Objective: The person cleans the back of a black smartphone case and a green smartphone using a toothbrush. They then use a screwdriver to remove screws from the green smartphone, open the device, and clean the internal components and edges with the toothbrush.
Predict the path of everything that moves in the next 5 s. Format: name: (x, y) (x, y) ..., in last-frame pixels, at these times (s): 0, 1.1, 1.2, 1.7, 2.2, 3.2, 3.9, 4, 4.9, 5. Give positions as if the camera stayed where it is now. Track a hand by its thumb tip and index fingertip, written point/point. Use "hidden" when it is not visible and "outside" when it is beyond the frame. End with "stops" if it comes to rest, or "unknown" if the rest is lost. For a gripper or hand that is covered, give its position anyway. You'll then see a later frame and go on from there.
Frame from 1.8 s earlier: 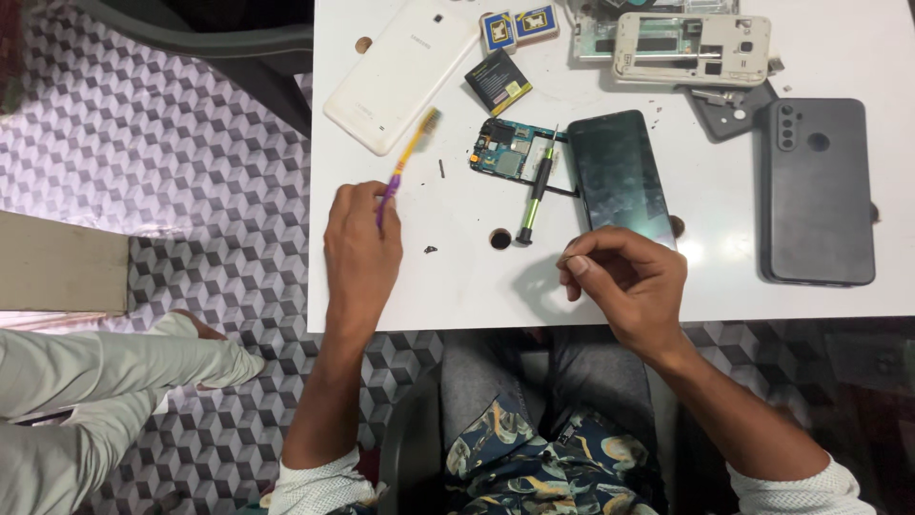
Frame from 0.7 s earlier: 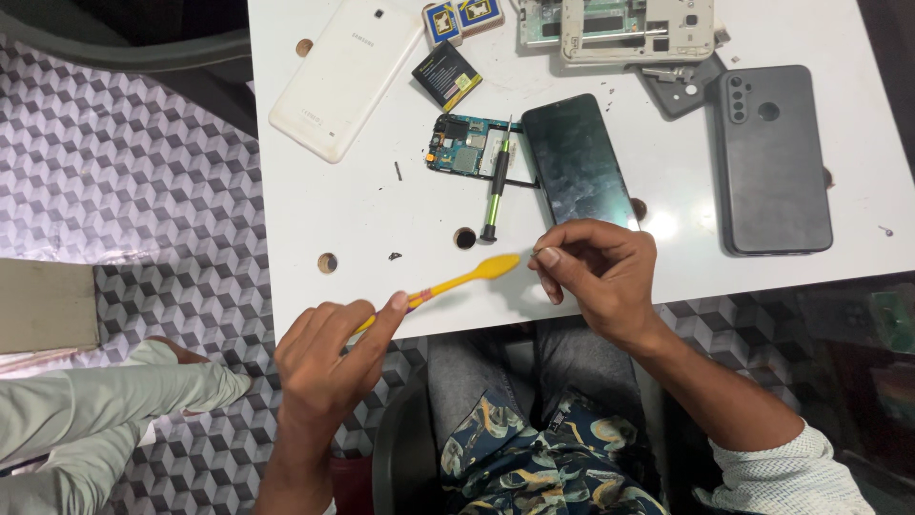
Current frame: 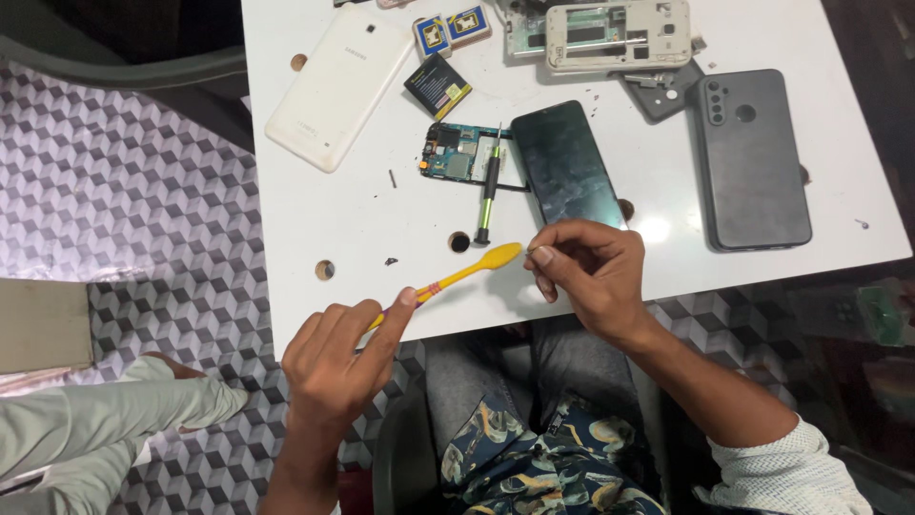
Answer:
yellow and purple toothbrush: (416, 298) (422, 298) (430, 299) (342, 196) (347, 232) stops
tiny phone side button: (526, 250) (534, 251) (533, 251) (529, 245) (494, 284) (492, 298) (503, 301) (501, 298) hidden hidden
left hand: (391, 308)/(414, 284) (391, 315)/(420, 285) (395, 314)/(421, 290) (329, 226)/(316, 194) (431, 289)/(441, 270) (479, 304)/(489, 299) (495, 312)/(503, 307) (495, 307)/(500, 301) (422, 165)/(412, 166) (421, 165)/(409, 165)
right hand: (546, 251)/(535, 248) (546, 252)/(536, 246) (545, 252)/(535, 247) (543, 245)/(536, 243) (510, 286)/(503, 277) (510, 305)/(502, 287) (521, 308)/(512, 298) (528, 296)/(520, 284) (535, 234)/(607, 168) (536, 233)/(605, 163)

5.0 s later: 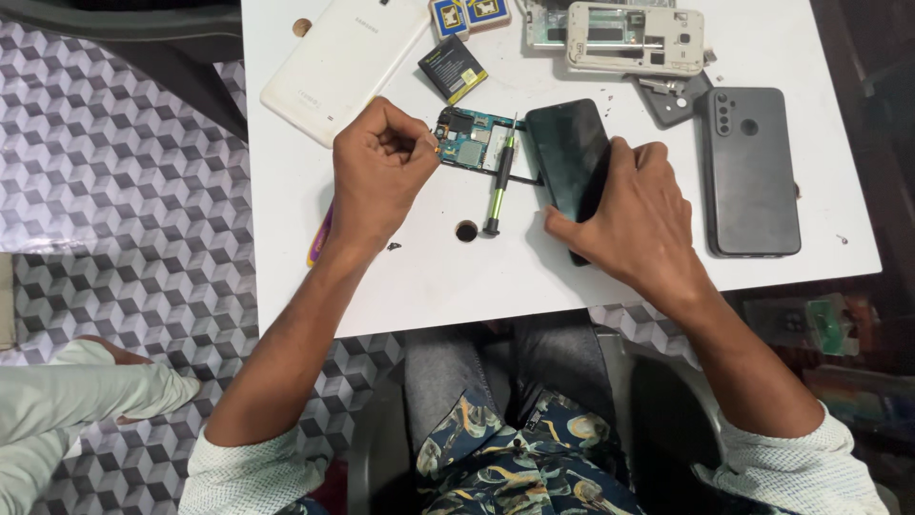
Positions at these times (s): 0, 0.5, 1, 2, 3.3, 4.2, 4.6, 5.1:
green smartphone with black screen: (576, 177) (596, 148) (567, 124) (542, 141) (534, 151) (529, 153) (530, 158) (530, 166)
tiny phone side button: hidden hidden (440, 143) (458, 172) (457, 173) (459, 173) (454, 172) (494, 180)
left hand: (433, 141)/(422, 140) (417, 135)/(419, 110) (436, 152)/(440, 132) (449, 177)/(460, 165) (446, 174)/(459, 166) (446, 173)/(456, 171) (445, 178)/(446, 175) (481, 186)/(489, 179)
right hand: (546, 220)/(618, 153) (572, 195)/(625, 102) (543, 181)/(573, 77) (528, 216)/(551, 98) (523, 222)/(539, 110) (521, 225)/(535, 113) (524, 229)/(537, 116) (531, 227)/(523, 131)

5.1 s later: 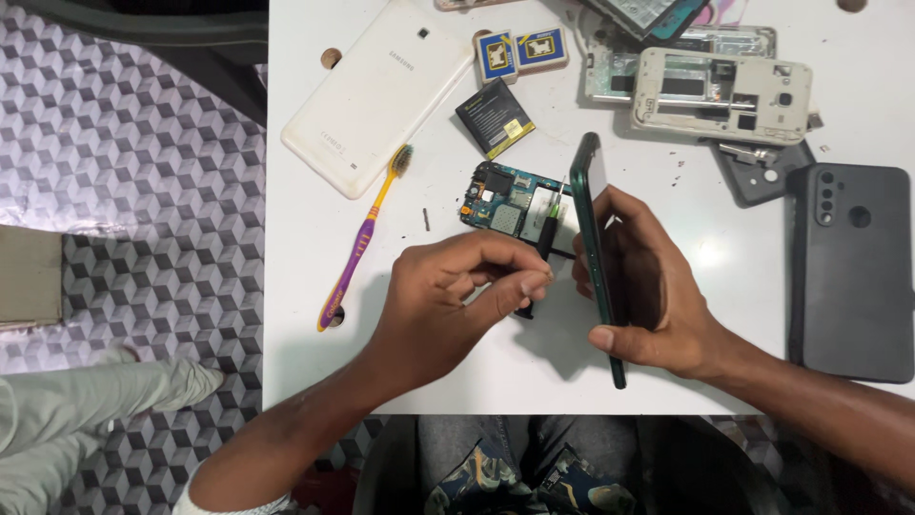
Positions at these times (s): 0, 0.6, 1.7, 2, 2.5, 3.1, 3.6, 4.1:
tiny phone side button: (550, 275) (596, 260) (579, 266) (575, 261) (569, 253) (543, 239) (543, 248) (546, 252)
left hand: (532, 282)/(543, 269) (576, 268)/(585, 248) (566, 272)/(564, 255) (565, 278)/(574, 254) (553, 264)/(557, 245) (527, 246)/(537, 229) (527, 258)/(540, 229) (529, 264)/(541, 232)
right hand: (588, 333)/(593, 192) (599, 340)/(596, 195) (577, 342)/(606, 193) (574, 342)/(606, 193) (569, 340)/(607, 190) stops

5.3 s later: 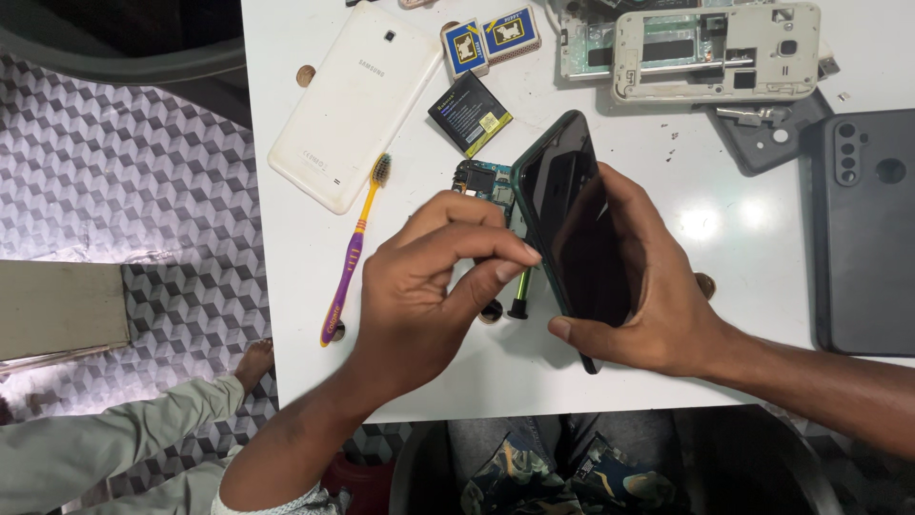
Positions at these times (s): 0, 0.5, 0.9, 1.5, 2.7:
green smartphone with black screen: (575, 237) (569, 240) (567, 242) (566, 255) (569, 276)
right hand: (561, 330)/(590, 169) (558, 334)/(585, 173) (557, 335)/(581, 174) (567, 342)/(566, 182) (600, 347)/(543, 210)

